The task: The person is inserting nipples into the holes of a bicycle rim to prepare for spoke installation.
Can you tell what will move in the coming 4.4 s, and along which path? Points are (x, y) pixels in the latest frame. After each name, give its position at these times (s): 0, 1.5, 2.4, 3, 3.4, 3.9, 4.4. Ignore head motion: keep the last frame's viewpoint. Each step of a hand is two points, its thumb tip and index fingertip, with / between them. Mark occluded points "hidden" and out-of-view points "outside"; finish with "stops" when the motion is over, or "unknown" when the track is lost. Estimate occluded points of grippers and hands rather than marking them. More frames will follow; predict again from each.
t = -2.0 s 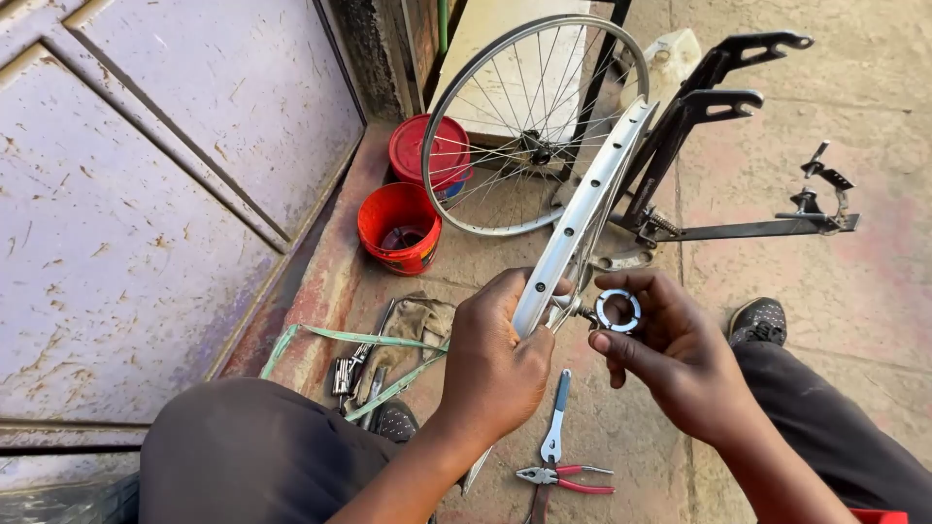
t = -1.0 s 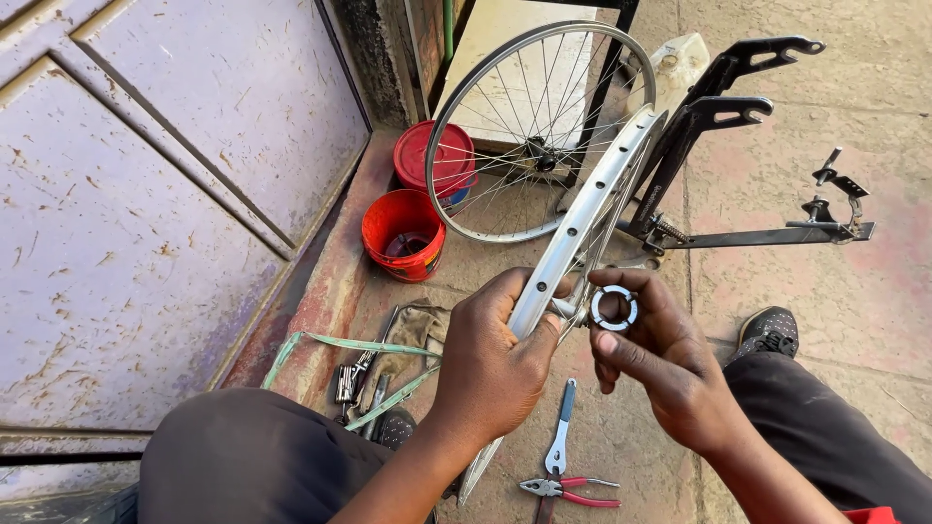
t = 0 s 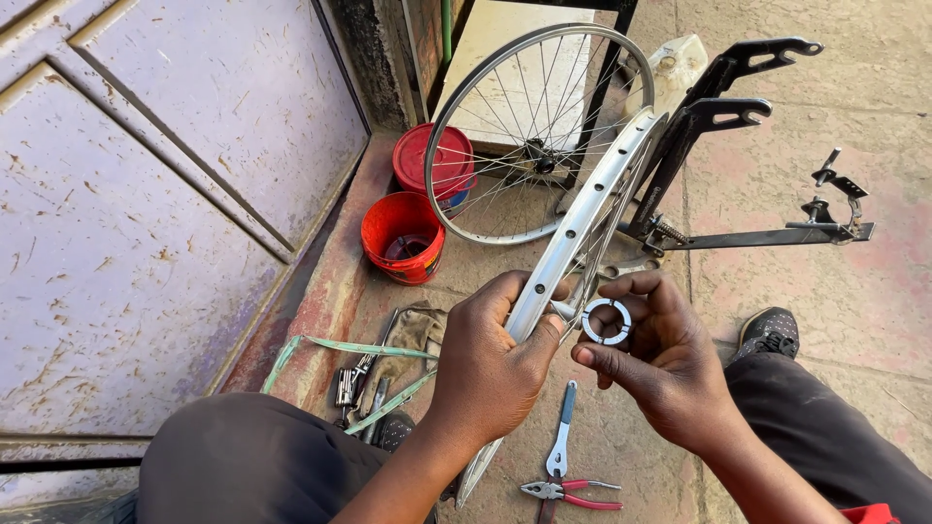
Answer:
silver bicycle wheel with drilled rim: (565, 253) (582, 243) (593, 241) (581, 243) (583, 239) (587, 237) (601, 241)
round metal spoke wrench: (606, 322) hidden hidden (576, 289) (578, 289) hidden hidden
left hand: (550, 322)/(561, 297) (569, 307)/(547, 270) (578, 315)/(562, 282) (581, 303)/(561, 271) (579, 307)/(562, 271) (582, 304)/(565, 273) (593, 316)/(572, 276)
right hand: (585, 358)/(606, 292) (574, 305)/(552, 279) (567, 319)/(564, 282) (577, 301)/(559, 300) (572, 307)/(556, 287) (570, 321)/(561, 275) (593, 285)/(584, 293)

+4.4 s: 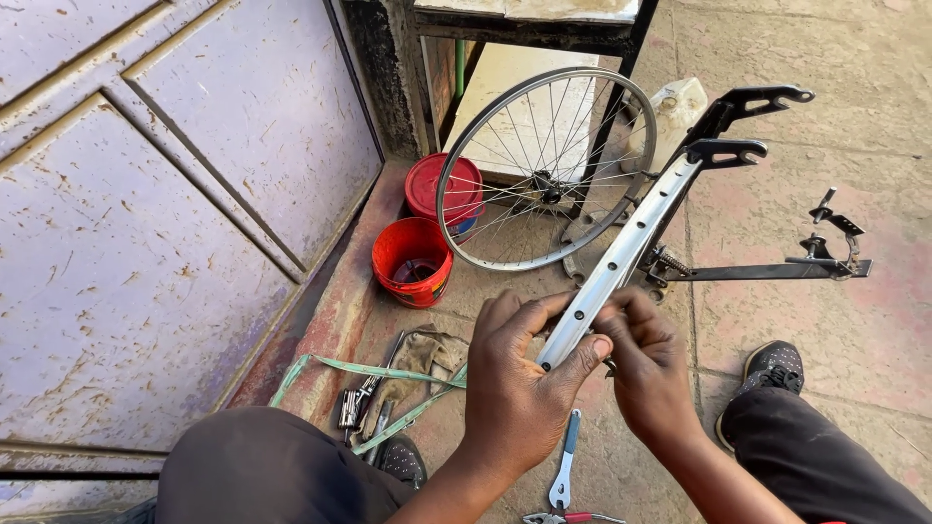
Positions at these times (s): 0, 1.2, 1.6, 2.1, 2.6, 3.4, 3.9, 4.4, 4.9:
right hand: (600, 316)/(591, 323) (602, 330)/(571, 322) (599, 342)/(571, 327) (586, 353)/(584, 307) (616, 320)/(587, 331) (583, 355)/(587, 301) (615, 323)/(590, 333) (612, 323)/(596, 312) (595, 346)/(587, 313)

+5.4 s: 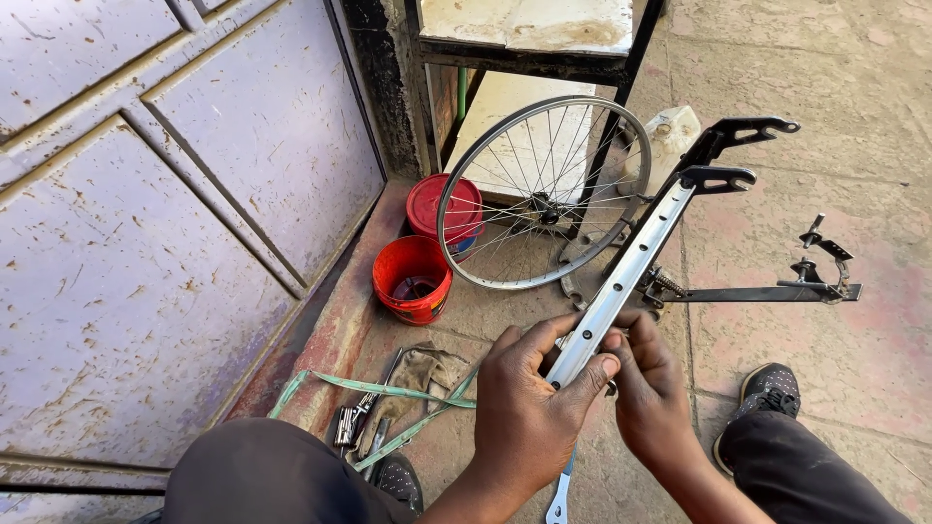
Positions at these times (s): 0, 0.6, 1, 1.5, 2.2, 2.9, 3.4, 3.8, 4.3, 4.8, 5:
right hand: (611, 339)/(596, 334) (593, 371)/(585, 340) (601, 343)/(600, 335) (589, 372)/(583, 332) (591, 369)/(586, 331) (578, 387)/(569, 341) (601, 358)/(581, 346) (601, 338)/(591, 330) (584, 371)/(580, 334) (626, 342)/(590, 346) (579, 383)/(592, 328)

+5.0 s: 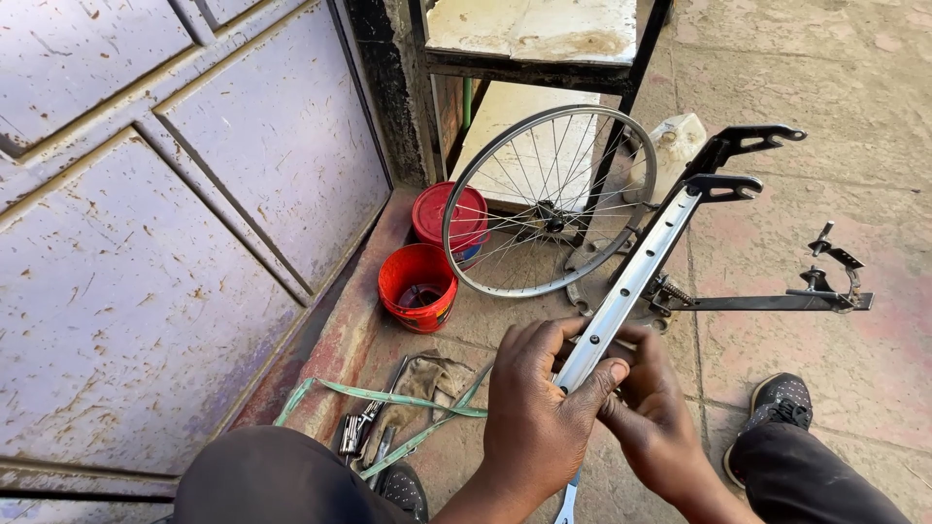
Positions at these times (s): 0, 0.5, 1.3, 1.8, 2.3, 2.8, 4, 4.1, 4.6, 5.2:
left hand: (616, 365)/(593, 334) (627, 370)/(611, 343) (626, 374)/(610, 347) (623, 363)/(597, 333) (617, 360)/(595, 327) (612, 360)/(596, 323) (613, 369)/(596, 331) (618, 370)/(603, 336) (616, 367)/(593, 327) (616, 364)/(600, 331)
right hand: (585, 391)/(598, 335) (617, 349)/(615, 338) (616, 351)/(607, 335) (623, 356)/(606, 376) (616, 354)/(603, 363) (603, 369)/(585, 322) (589, 394)/(596, 335) (587, 380)/(583, 343) (635, 335)/(589, 347) (604, 366)/(586, 342)

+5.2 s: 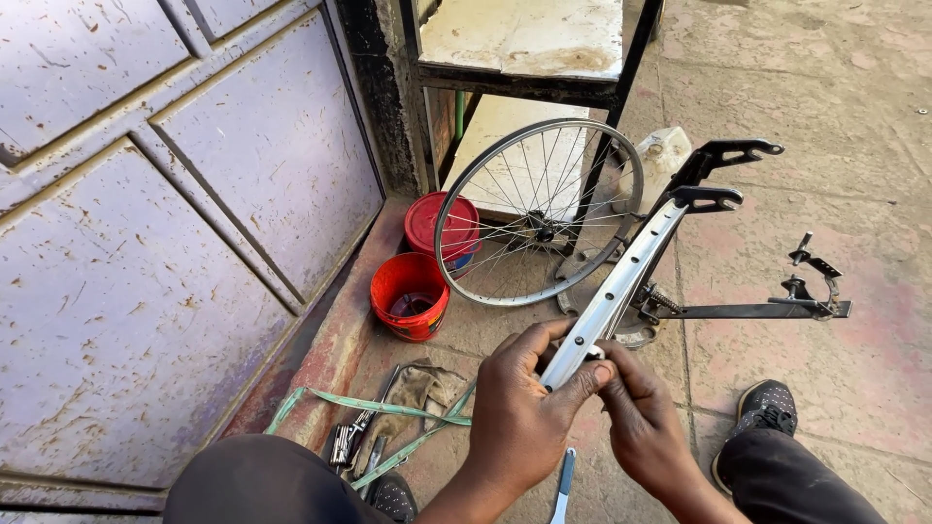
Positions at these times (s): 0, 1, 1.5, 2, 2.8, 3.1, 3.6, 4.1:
right hand: (594, 375)/(577, 351) (587, 373)/(567, 357) (607, 347)/(585, 363) (601, 372)/(587, 345) (599, 353)/(589, 334) (603, 342)/(592, 326) (597, 358)/(570, 350) (609, 354)/(581, 351)

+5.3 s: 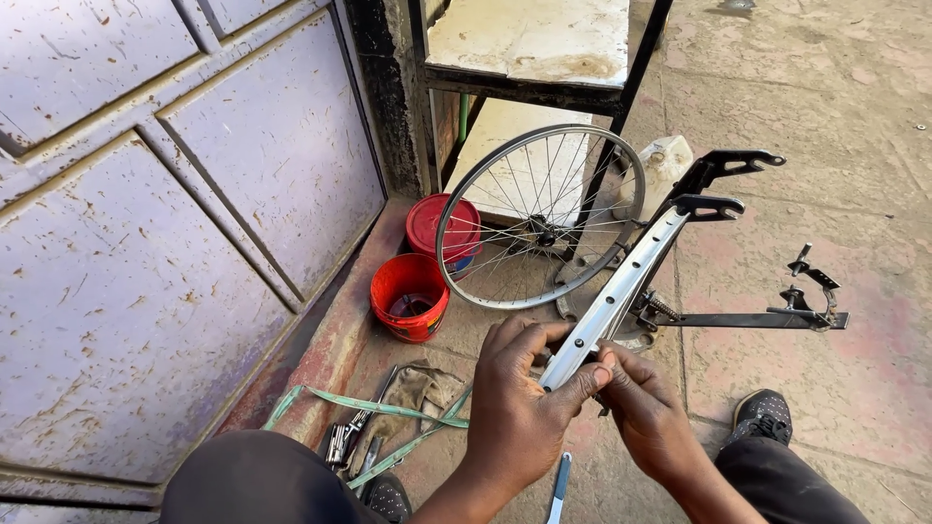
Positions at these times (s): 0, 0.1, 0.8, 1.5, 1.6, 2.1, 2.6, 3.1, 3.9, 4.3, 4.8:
silver bicycle wheel with drilled rim: (606, 309) (602, 307) (611, 308) (624, 315) (627, 316) (620, 313) (619, 309) (618, 308) stops
left hand: (601, 371)/(582, 343) (601, 372)/(587, 338) (609, 374)/(584, 337) (624, 385)/(606, 351) (629, 388)/(601, 347) (622, 377)/(596, 344) (620, 375)/(610, 345) (615, 374)/(593, 344) (611, 368)/(593, 340) stops
right hand: (604, 371)/(584, 357) (586, 378)/(580, 331) (609, 347)/(595, 373) (608, 361)/(577, 347) (607, 353)/(601, 334) (626, 370)/(598, 360) (605, 371)/(595, 341) (589, 382)/(571, 338) (611, 343)/(591, 375) (582, 389)/(599, 331) (603, 365)/(575, 348)

